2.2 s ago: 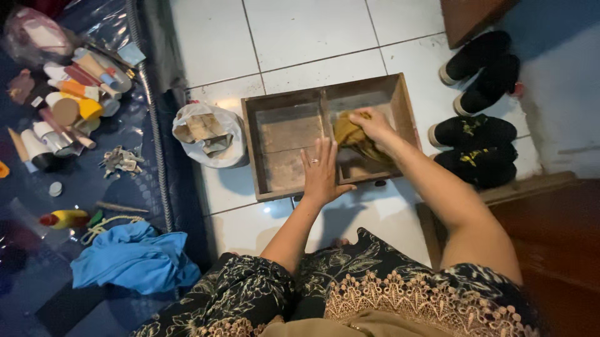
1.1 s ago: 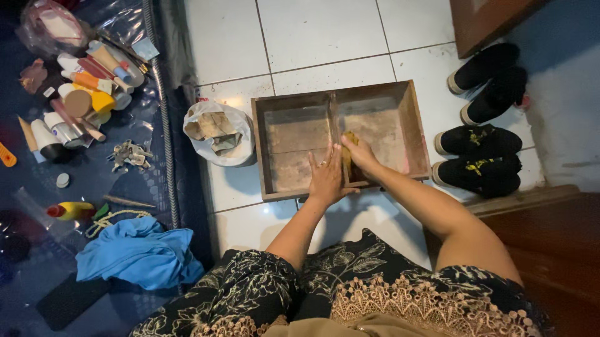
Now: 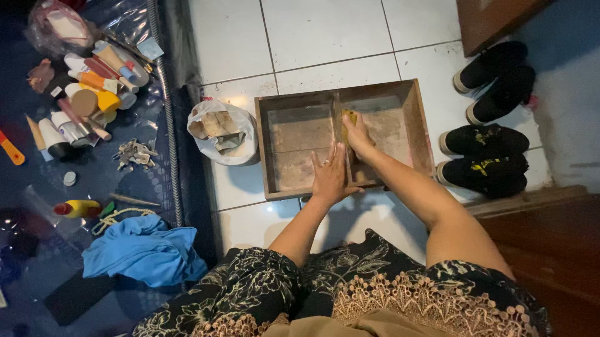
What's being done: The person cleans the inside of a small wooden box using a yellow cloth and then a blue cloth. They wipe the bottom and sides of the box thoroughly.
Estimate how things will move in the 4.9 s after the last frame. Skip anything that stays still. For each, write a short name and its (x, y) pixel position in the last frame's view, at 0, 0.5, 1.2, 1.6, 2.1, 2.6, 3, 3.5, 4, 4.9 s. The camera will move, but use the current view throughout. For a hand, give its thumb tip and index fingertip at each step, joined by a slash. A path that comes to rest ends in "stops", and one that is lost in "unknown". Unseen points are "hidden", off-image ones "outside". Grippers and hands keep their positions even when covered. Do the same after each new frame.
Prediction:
mustard yellow cloth: (349, 124) (365, 154) (374, 163) (396, 159) (376, 159) (388, 146) (366, 127) (374, 139) (366, 151) (358, 156)
left hand: (361, 194)/(341, 145) (362, 194)/(341, 145) (362, 191)/(352, 150) (363, 191)/(352, 150) (362, 192)/(349, 148) (361, 193)/(350, 149) (362, 193)/(349, 149) (364, 195)/(351, 150) (364, 195)/(349, 148) (361, 196)/(344, 147)
right hand: (345, 116)/(348, 114) (361, 149)/(369, 135) (374, 173)/(371, 162) (400, 165)/(397, 151) (362, 179)/(362, 170) (392, 137)/(397, 131) (362, 126)/(372, 99) (365, 143)/(359, 128) (364, 145)/(363, 129) (352, 154)/(348, 137)

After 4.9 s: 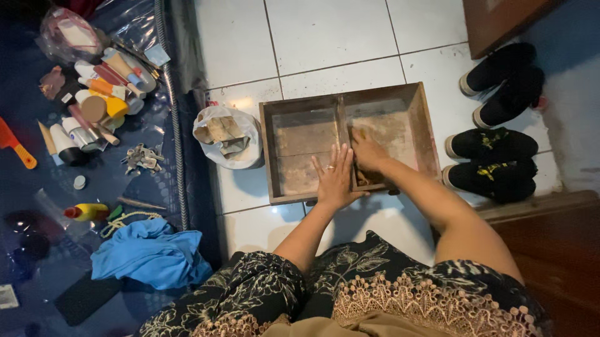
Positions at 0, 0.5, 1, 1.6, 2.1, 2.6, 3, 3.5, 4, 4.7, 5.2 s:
mustard yellow cloth: (362, 157) (372, 147) (366, 131) (385, 138) (378, 137) (377, 134) (374, 134) (382, 162) (367, 145) (373, 158) (377, 133)
left hand: (365, 198)/(348, 149) (367, 199)/(348, 149) (365, 193)/(354, 176) (365, 191)/(353, 176) (363, 196)/(349, 158) (365, 196)/(351, 159) (366, 196)/(343, 150) (366, 197)/(345, 150) (365, 197)/(355, 156) (366, 197)/(355, 157) (368, 194)/(354, 174)
right hand: (357, 156)/(352, 138) (375, 141)/(367, 121) (355, 129)/(349, 120) (385, 121)/(384, 110) (373, 115)/(386, 103) (348, 119)/(347, 110) (346, 127)/(345, 114) (361, 171)/(352, 155) (351, 133)/(355, 108) (368, 165)/(359, 148) (354, 138)/(348, 130)

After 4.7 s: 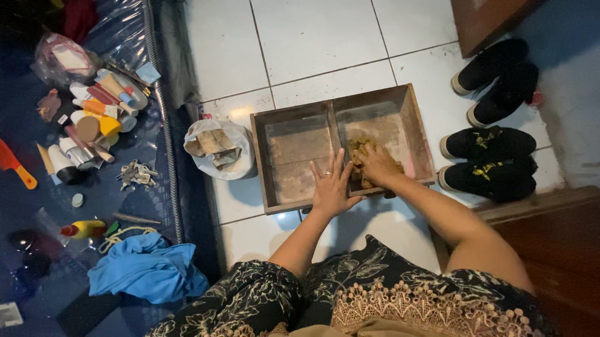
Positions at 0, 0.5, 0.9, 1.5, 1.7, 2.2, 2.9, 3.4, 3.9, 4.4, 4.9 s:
mustard yellow cloth: (369, 160) (372, 135) (368, 143) (375, 146) (376, 147) (382, 167) (376, 152) (381, 166) (390, 138) (371, 135) (364, 171)
left hand: (363, 200)/(350, 161) (365, 197)/(350, 177) (362, 197)/(350, 176) (363, 196)/(349, 175) (365, 196)/(350, 175) (365, 195)/(350, 174) (363, 196)/(348, 176) (364, 196)/(349, 176) (366, 199)/(348, 171) (367, 200)/(348, 163) (367, 199)/(349, 163)
right hand: (365, 168)/(355, 151) (350, 141)/(343, 134) (361, 131)/(352, 116) (371, 120)/(384, 107) (374, 123)/(386, 107) (380, 160)/(396, 134) (370, 126)/(383, 110) (380, 153)/(390, 146) (396, 124)/(394, 96) (368, 158)/(372, 130) (377, 175)/(361, 168)

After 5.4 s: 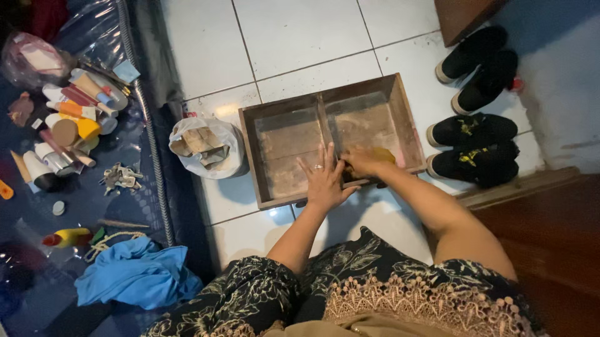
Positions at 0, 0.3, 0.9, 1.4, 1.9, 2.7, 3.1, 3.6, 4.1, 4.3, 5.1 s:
mustard yellow cloth: (373, 159) (378, 159) (376, 146) (386, 144) (372, 153) (376, 148) (387, 146) (366, 134) (358, 134) (362, 133) (363, 139)
right hand: (348, 171)/(342, 159) (376, 159)/(377, 156) (349, 173)/(340, 166) (370, 167)/(368, 162) (366, 147)/(365, 137) (347, 175)/(344, 170) (372, 156)/(373, 150) (335, 127)/(328, 116) (334, 118)/(333, 110) (353, 113)/(350, 105) (362, 109)/(375, 97)

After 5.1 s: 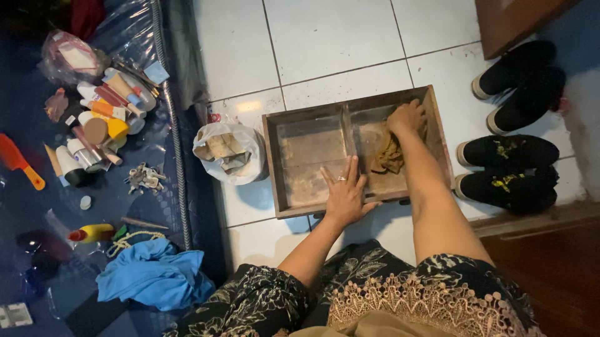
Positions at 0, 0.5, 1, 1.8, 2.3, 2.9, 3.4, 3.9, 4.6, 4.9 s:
mustard yellow cloth: (390, 152) (398, 147) (383, 148) (389, 168) (390, 146) (394, 167) (380, 169) (403, 160) (381, 180) (389, 187)
left hand: (379, 205)/(362, 178) (379, 206)/(362, 179) (380, 205)/(362, 179) (381, 203)/(364, 181) (380, 202)/(363, 176) (381, 204)/(364, 181) (380, 205)/(365, 179) (381, 206)/(364, 168) (379, 205)/(363, 164) (376, 207)/(363, 163)
right hand: (391, 121)/(406, 109) (355, 128)/(357, 125) (380, 124)/(404, 106) (402, 165)/(411, 164) (377, 135)/(395, 106) (394, 166)/(414, 146) (385, 168)/(384, 157) (397, 176)/(402, 147) (372, 180)/(364, 178) (393, 185)/(374, 179)

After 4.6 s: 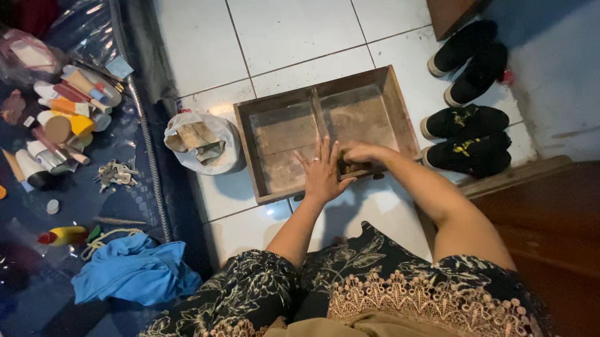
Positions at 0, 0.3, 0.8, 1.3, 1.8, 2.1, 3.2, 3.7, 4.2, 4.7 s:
mustard yellow cloth: (354, 161) (362, 164) (377, 138) (345, 141) (354, 109) (351, 107) (345, 150) (366, 181) (351, 204) (344, 211)
left hand: (354, 182)/(335, 143) (351, 184)/(336, 142) (376, 171)/(350, 122) (344, 145)/(346, 144) (348, 179)/(333, 145) (348, 178)/(328, 145) (335, 150)/(333, 143) (313, 146)/(307, 138) (166, 238)/(174, 211) (148, 279)/(146, 259)
right hand: (346, 162)/(339, 161) (365, 162)/(348, 158) (390, 123)/(382, 120) (349, 155)/(352, 121) (362, 108)/(382, 83) (338, 127)/(347, 99) (351, 149)/(354, 128) (382, 181)/(372, 165) (359, 202)/(348, 179) (293, 194)/(284, 180)

